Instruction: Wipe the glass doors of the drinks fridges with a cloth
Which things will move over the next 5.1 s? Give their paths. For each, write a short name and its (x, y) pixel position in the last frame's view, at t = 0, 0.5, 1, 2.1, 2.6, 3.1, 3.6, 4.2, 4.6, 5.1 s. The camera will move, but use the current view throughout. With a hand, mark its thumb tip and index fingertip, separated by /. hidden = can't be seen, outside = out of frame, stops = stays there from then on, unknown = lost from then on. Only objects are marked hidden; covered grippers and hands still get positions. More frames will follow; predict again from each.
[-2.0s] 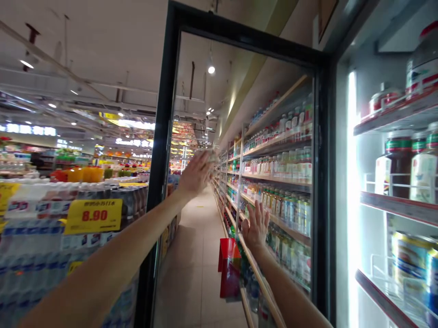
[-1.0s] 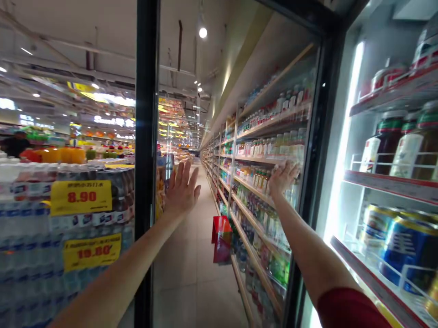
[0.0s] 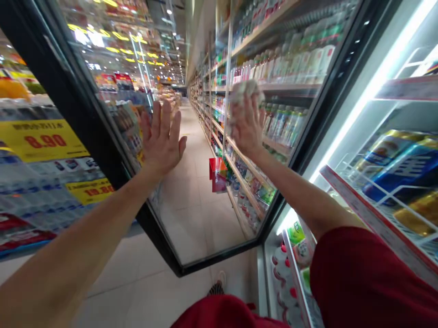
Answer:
crumpled whitish cloth: (245, 100) (250, 130) (282, 136) (213, 141) (232, 109) (228, 130) (224, 131) (300, 140) (277, 133) (295, 99)
left hand: (189, 139)/(178, 113) (186, 138)/(182, 114) (189, 151)/(189, 131) (191, 155)/(191, 135) (190, 155)/(191, 135) stops
right hand: (249, 115)/(251, 97) (248, 144)/(246, 130) (259, 141)/(264, 128) (222, 152)/(217, 135) (215, 129)/(215, 108) (230, 144)/(229, 129) (230, 141)/(225, 127) (279, 142)/(288, 131) (261, 143)/(264, 131) (267, 113)/(275, 96)

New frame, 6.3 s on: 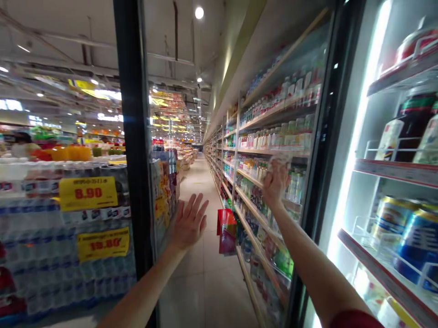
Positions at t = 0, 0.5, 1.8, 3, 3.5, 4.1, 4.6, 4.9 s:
crumpled whitish cloth: (279, 169) (274, 159) (243, 153) (208, 137) (186, 114) (221, 168) (208, 149) (221, 182)
left hand: (203, 215)/(209, 201) (203, 216)/(209, 202) (204, 215)/(210, 201) (215, 157)/(219, 139) (210, 145)/(210, 122) (213, 173)/(222, 160) (206, 165)/(216, 153) (209, 176)/(223, 170)
right hand: (261, 178)/(262, 166) (261, 173)/(263, 160) (241, 165)/(240, 151) (265, 169)/(268, 155) stops

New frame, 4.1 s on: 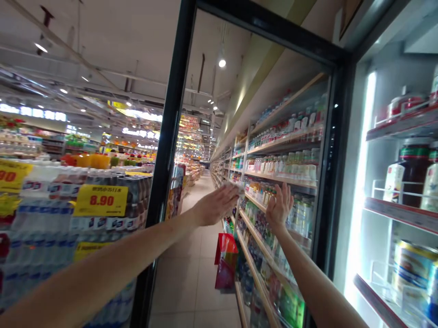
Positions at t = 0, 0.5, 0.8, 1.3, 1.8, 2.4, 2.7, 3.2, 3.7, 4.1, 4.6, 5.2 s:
crumpled whitish cloth: (233, 192) (223, 174) (232, 206) (218, 156) (232, 141) (251, 182) (244, 191) (214, 166) (206, 165) (207, 168) (234, 213) (228, 165)
left hand: (226, 196)/(235, 185) (220, 188)/(230, 179) (222, 199)/(235, 194) (219, 177)/(229, 168) (242, 165)/(247, 152) (244, 189)/(252, 184) (234, 185)/(244, 179) (212, 183)/(223, 175) (211, 192)/(219, 181) (209, 196)/(218, 185) (224, 209)/(236, 204) (232, 194)/(240, 183)

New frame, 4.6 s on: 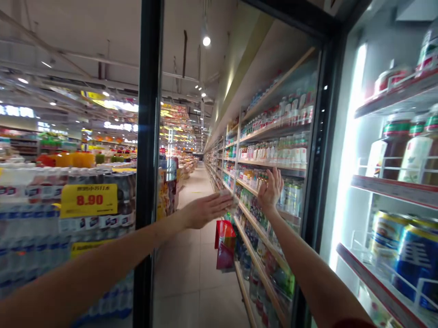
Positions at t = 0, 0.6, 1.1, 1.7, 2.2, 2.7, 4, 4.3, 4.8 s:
crumpled whitish cloth: (226, 200) (217, 152) (238, 186) (236, 185) (216, 212) (211, 195) (284, 175) (256, 182) (284, 186)
left hand: (215, 197)/(227, 191) (223, 181)/(231, 170) (229, 193)/(240, 186) (232, 204)/(237, 185) (219, 204)/(221, 192) (202, 194)/(205, 180) (204, 201)/(207, 186) (204, 201)/(207, 187) (203, 212)/(208, 196)

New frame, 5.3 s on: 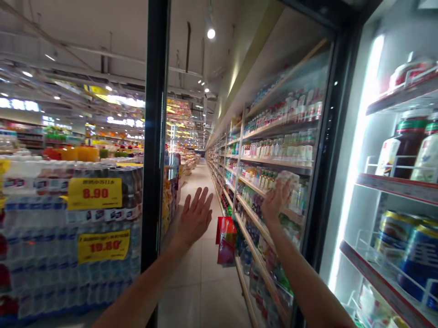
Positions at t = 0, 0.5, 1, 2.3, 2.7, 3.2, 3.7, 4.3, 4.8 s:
crumpled whitish cloth: (285, 185) (262, 185) (235, 192) (258, 189) (254, 198) (272, 189) (301, 189) (255, 195) (284, 170)
right hand: (267, 196)/(272, 182) (255, 198)/(255, 186) (245, 203)/(240, 193) (259, 201)/(255, 190) (257, 208)/(252, 198) (260, 204)/(259, 192) (278, 198)/(286, 186) (262, 206)/(258, 194) (272, 185)/(272, 172)

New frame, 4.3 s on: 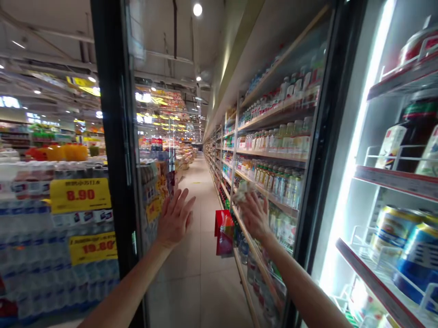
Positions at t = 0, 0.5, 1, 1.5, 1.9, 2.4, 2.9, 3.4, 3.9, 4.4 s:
crumpled whitish cloth: (245, 195) (275, 166) (300, 152) (285, 136) (281, 145) (229, 186) (264, 169) (275, 171) (219, 184) (195, 172)
left hand: (189, 212)/(196, 197) (189, 212)/(196, 198) (190, 212)/(197, 198) (190, 212)/(196, 198) (189, 212)/(196, 198) (189, 213)/(197, 199) (189, 214)/(196, 200) (188, 214)/(196, 200) (193, 212)/(199, 197) (199, 181)/(202, 168)
right hand: (252, 206)/(248, 194) (263, 184)/(262, 169) (278, 159)/(282, 145) (268, 156)/(271, 141) (267, 165)/(270, 150) (244, 195)/(239, 182) (250, 193)/(249, 180) (257, 194)/(260, 180) (225, 201)/(222, 185) (250, 182)/(256, 168)

